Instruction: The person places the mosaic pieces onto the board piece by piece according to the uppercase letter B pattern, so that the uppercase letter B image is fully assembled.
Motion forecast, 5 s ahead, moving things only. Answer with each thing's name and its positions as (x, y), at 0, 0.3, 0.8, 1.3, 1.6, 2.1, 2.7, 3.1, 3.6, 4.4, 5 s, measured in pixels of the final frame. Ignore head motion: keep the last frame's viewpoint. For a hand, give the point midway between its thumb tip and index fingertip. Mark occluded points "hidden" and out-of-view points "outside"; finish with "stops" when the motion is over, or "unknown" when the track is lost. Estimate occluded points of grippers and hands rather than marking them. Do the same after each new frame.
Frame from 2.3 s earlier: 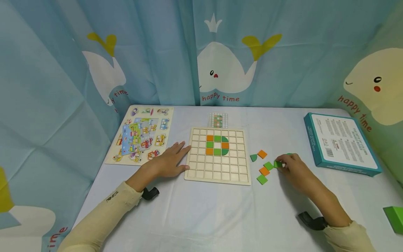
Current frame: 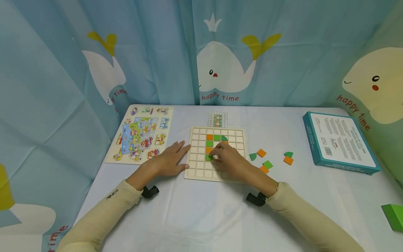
orange square tile: (261, 153) (261, 152) (260, 149) (256, 144) (240, 147) (216, 158) stops
green quarter-circle tile: (253, 157) (253, 157) (253, 157) (253, 157) (253, 157) (253, 157) (253, 157) (253, 156) (253, 155) (252, 154) (238, 155)
right hand: (221, 159) (249, 150) (269, 150) (263, 145) (248, 148) (226, 160) (225, 161) (248, 152) (259, 156) (257, 156) (244, 157)

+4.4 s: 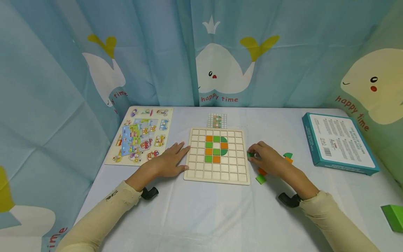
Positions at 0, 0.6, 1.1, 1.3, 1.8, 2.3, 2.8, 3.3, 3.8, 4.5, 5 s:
green quarter-circle tile: (251, 155) (237, 156) (226, 158) stops
orange square tile: (289, 160) (289, 160) (289, 160) (289, 160) (289, 160) (289, 160) (288, 161) (287, 161) (285, 161) (263, 149) (222, 160)
right hand: (257, 157) (244, 158) (232, 162) (231, 163) (232, 162) (237, 159) (282, 155) (295, 163) (293, 162) (271, 150) (231, 160)

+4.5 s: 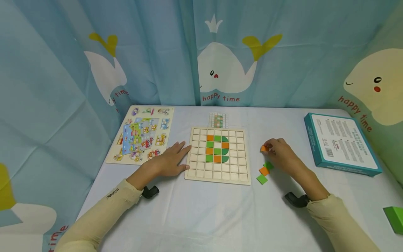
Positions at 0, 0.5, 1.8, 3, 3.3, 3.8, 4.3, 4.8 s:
orange square tile: (264, 149) (223, 160) (208, 166) stops
green square tile: (269, 166) (269, 166) (269, 166) (268, 166) (267, 163) (258, 158) (253, 156) (240, 160)
right hand: (273, 151) (232, 160) (217, 170) (277, 168) (276, 165) (267, 159) (261, 157) (248, 160)

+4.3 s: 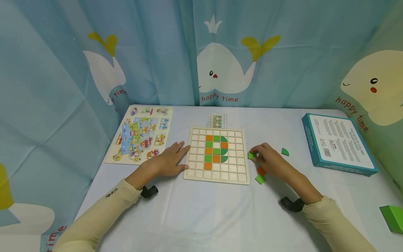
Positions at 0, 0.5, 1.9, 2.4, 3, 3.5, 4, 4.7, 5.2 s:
green square tile: (251, 155) (238, 160) (225, 167) stops
right hand: (259, 157) (247, 160) (233, 162) (232, 160) (232, 161) stops

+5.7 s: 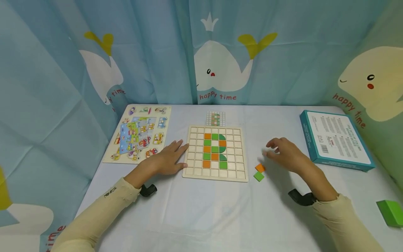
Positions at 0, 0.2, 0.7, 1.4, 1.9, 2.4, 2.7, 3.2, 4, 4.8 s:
green square tile: (259, 176) (259, 176) (256, 172) (233, 165) (207, 172) stops
orange square tile: (260, 168) (260, 168) (260, 168) (260, 168) (260, 168) (260, 168) (260, 165) (259, 162) (255, 159) (218, 167)
right hand: (271, 152) (272, 167) (265, 175) (242, 166) (217, 174) (217, 176) (237, 162) (268, 161) (264, 160) (226, 169)

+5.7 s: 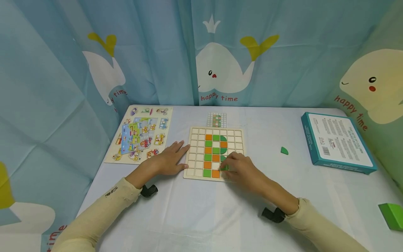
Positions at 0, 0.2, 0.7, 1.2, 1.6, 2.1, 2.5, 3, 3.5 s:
green quarter-circle tile: (284, 150) (284, 150) (284, 149) (275, 153) (271, 153) (269, 155) (266, 155) (237, 168) (224, 173)
right hand: (232, 171) (251, 156) (289, 148) (280, 154) (275, 156) (274, 156) (271, 157) (244, 170) (231, 178)

